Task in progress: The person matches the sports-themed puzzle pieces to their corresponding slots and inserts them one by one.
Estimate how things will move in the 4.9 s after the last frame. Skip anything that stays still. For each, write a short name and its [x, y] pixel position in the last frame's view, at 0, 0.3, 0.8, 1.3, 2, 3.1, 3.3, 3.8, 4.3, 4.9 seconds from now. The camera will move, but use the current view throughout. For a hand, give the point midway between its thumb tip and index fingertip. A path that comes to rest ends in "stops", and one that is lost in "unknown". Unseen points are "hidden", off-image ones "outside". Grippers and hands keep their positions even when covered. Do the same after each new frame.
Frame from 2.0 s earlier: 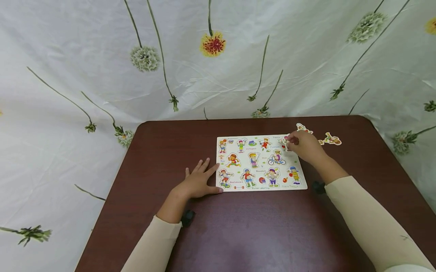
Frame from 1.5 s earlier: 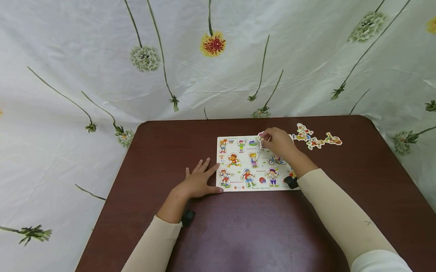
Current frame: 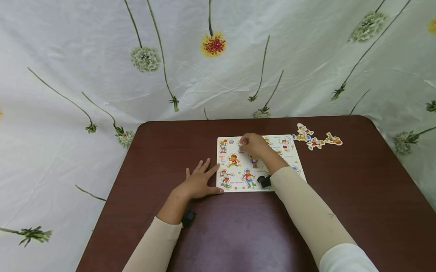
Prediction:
bowling child puzzle piece with blue cap: [301, 138] [301, 138] [301, 138] [301, 138] [299, 137] [297, 151] [296, 162] [295, 173] stops
right hand: [232, 145] [239, 136] [263, 129] [288, 128] [293, 137] [288, 153] [287, 162] [287, 174] [286, 175] [298, 152]

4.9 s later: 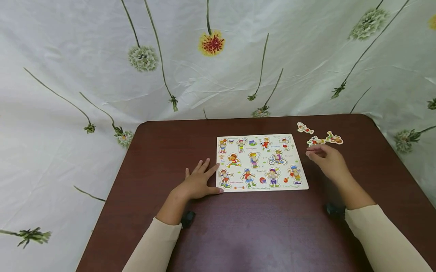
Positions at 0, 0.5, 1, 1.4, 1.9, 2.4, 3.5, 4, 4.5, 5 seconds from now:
soccer player puzzle piece: [315, 141] [313, 142] [312, 142] [311, 140] [289, 137] [269, 139] [265, 143] stops
right hand: [298, 151] [306, 138] [308, 141] [306, 140] [284, 136] [265, 138] [258, 140] [273, 122] [296, 123] [295, 129]

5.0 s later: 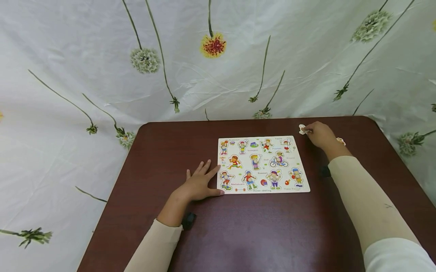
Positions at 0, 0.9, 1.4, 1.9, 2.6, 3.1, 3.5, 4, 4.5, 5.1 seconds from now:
racket player puzzle piece in white and red: [305, 130] [300, 137] [287, 144] stops
runner puzzle piece in orange and yellow: [341, 141] [341, 141] [341, 141] [341, 141] [341, 141] [341, 141] [341, 141] [334, 141] [333, 141] [323, 139]
right hand: [297, 131] [290, 137] [279, 144] [276, 145] [280, 138] [301, 128] [318, 128] [329, 139] [328, 140] [319, 137]

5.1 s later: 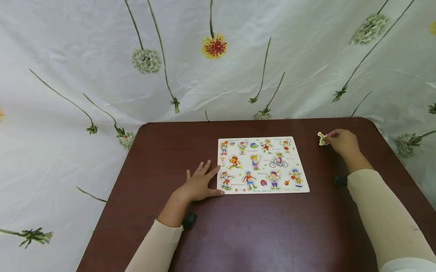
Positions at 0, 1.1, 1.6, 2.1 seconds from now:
runner puzzle piece in orange and yellow: [323, 139] [262, 149] [235, 160] [234, 163]
right hand: [318, 138] [253, 148] [227, 158] [224, 163]

